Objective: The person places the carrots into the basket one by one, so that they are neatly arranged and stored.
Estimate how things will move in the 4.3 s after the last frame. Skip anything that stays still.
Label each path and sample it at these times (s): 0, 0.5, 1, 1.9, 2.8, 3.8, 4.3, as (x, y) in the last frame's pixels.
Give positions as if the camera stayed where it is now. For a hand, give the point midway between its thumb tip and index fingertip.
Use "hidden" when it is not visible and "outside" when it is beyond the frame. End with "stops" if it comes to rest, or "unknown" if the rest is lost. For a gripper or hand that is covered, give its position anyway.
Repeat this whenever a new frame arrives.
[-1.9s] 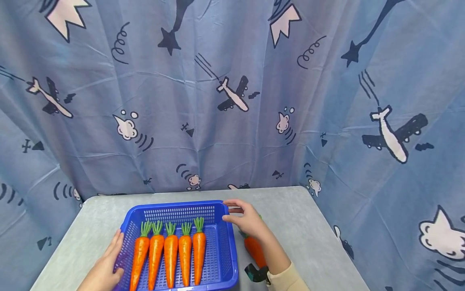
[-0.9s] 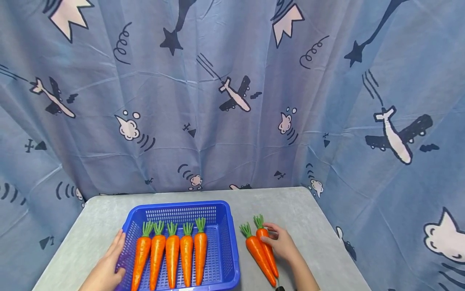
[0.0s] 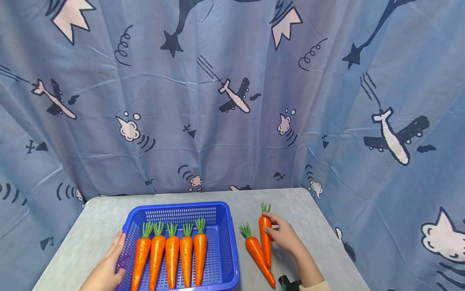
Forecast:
orange toy carrot: (266, 237) (251, 227) (230, 224) (194, 232) (165, 246) stops
right hand: (271, 221) (258, 209) (237, 205) (199, 215) (170, 230) (168, 231) (177, 223)

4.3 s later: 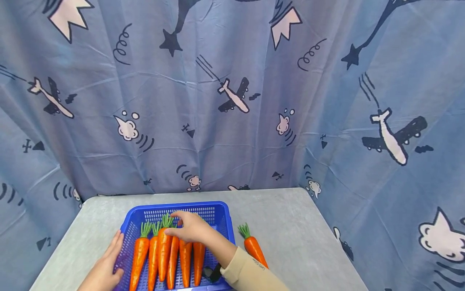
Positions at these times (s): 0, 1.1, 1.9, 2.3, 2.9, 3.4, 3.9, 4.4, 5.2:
orange toy carrot: (256, 254) (256, 254) (256, 254) (257, 257) (254, 251) (251, 241) (246, 230) (232, 223) (210, 221)
right hand: (176, 224) (235, 211) (257, 236) (257, 246) (258, 237) (256, 227) (252, 214) (239, 206) (217, 205)

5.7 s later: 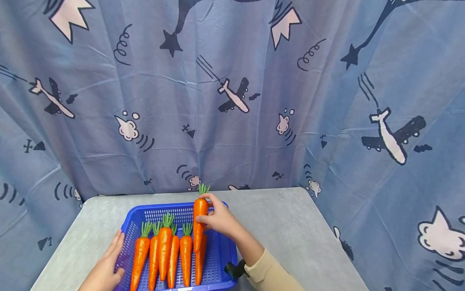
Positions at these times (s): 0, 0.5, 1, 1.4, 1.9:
orange toy carrot: (200, 221) (186, 229) (180, 239) (179, 247) (178, 249)
right hand: (205, 208) (192, 217) (184, 227) (185, 235) (182, 235)

